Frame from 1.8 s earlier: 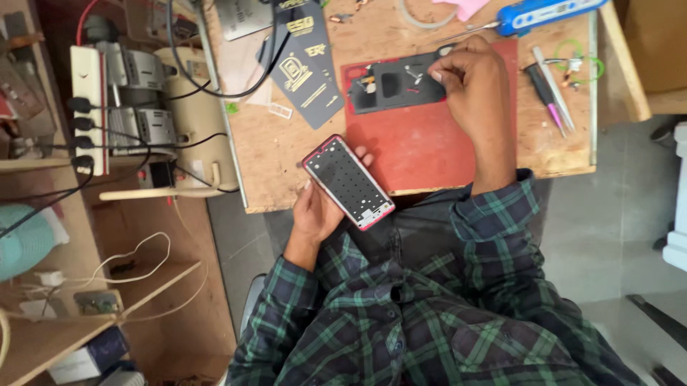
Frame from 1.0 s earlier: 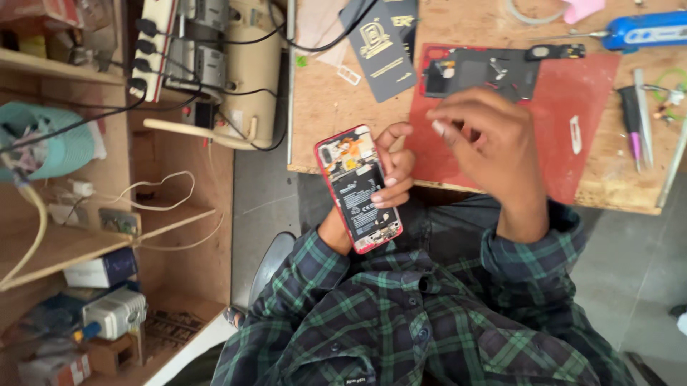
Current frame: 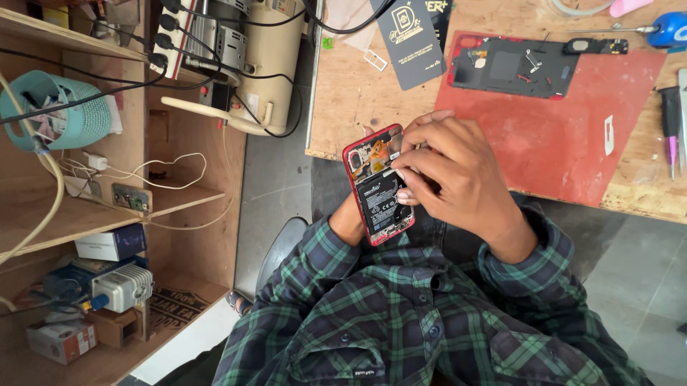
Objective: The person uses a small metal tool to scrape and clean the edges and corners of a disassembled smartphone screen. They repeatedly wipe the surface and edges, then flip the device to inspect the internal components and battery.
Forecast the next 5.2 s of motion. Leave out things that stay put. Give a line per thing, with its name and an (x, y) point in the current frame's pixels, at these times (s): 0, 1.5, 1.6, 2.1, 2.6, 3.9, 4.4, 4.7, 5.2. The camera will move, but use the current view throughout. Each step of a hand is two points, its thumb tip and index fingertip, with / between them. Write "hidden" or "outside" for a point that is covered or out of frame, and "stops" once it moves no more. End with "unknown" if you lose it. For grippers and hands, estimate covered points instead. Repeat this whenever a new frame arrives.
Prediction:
red opened smartphone: (379, 184) (370, 184) (370, 180) (385, 185) (383, 187) (384, 190) (381, 191) (391, 179) (407, 174)
left hand: (395, 129)/(445, 117) (412, 139)/(438, 118) (414, 140)/(436, 117) (427, 141)/(443, 114) (403, 137)/(431, 134) (412, 148)/(438, 165) (374, 132)/(431, 158) (351, 140)/(426, 150) (372, 147)/(441, 168)
right hand: (399, 175)/(403, 163) (386, 181)/(385, 165) (387, 180)/(385, 163) (392, 158)/(402, 143) (402, 151)/(399, 139) (407, 150)/(418, 145) (402, 156)/(403, 134) (419, 143)/(422, 133) (434, 134)/(426, 114)

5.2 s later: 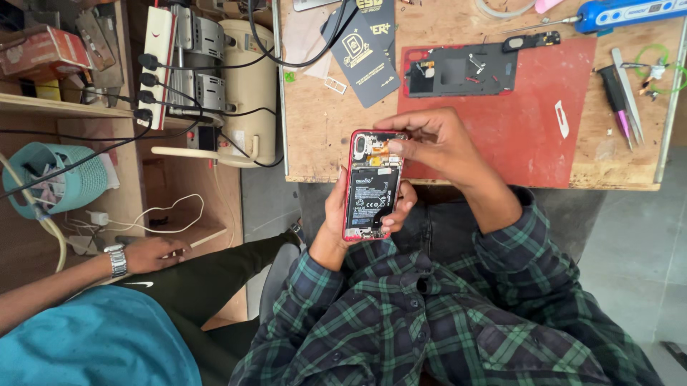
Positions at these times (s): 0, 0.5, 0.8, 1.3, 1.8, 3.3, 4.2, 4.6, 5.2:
red opened smartphone: (374, 186) (378, 187) (352, 174) (351, 168) (356, 131) (378, 115) (378, 114) (378, 115) (365, 111)
small black speaker module: (531, 42) (531, 42) (531, 42) (520, 39) (525, 56) (486, 73) (485, 76) (460, 81) (467, 64)
left hand: (337, 165)/(404, 176) (340, 170)/(409, 172) (316, 164)/(387, 144) (320, 158)/(380, 138) (330, 122)/(386, 103) (351, 99)/(406, 84) (353, 99)/(406, 83) (353, 98)/(407, 82) (337, 99)/(398, 82)
right hand: (392, 145)/(382, 127) (390, 142)/(384, 129) (458, 95)/(455, 71) (526, 62)/(522, 39) (541, 70)/(524, 53) (494, 84)/(495, 80) (496, 88)/(498, 85) (466, 93)/(468, 93) (486, 73)/(487, 68)

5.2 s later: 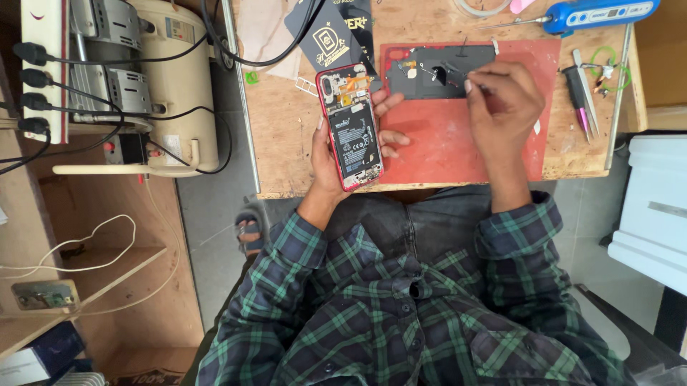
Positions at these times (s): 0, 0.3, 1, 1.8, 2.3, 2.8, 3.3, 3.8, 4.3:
small black speaker module: (454, 73) (476, 68) (444, 78) (443, 82) (489, 60) (467, 71) (466, 64) (447, 72) (446, 74)
left hand: (319, 116)/(382, 92) (313, 122)/(374, 93) (316, 118)/(370, 83) (317, 117)/(370, 82) (315, 117)/(370, 83) (315, 118)/(369, 83) (315, 117)/(370, 83) (315, 119)/(370, 83) (313, 124)/(376, 90)
right hand: (471, 83)/(473, 78) (487, 68)/(493, 62) (472, 75)/(469, 67) (473, 98)/(486, 74) (486, 82)/(497, 64) (472, 87)/(482, 68) (475, 81)/(482, 62) (452, 108)/(466, 54) (458, 103)/(454, 46)

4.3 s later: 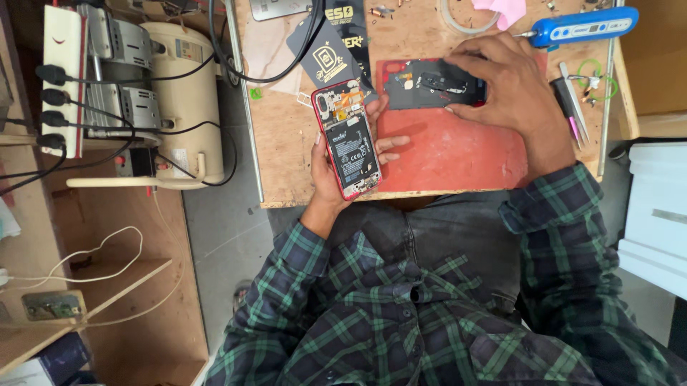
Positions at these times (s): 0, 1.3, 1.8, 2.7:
red opened smartphone: (347, 139) (288, 132) (244, 186) (142, 278)
red and black phone back cover: (434, 84) (304, 141) (252, 180) (142, 271)
small black speaker module: (443, 85) (322, 146) (268, 185) (154, 272)
left hand: (316, 131)/(376, 99) (272, 151)/(294, 110) (213, 204)/(238, 147) (110, 318)/(116, 258)
right hand: (454, 113)/(450, 58) (331, 172)/(332, 121) (277, 209)/(268, 170) (469, 160)/(472, 145)

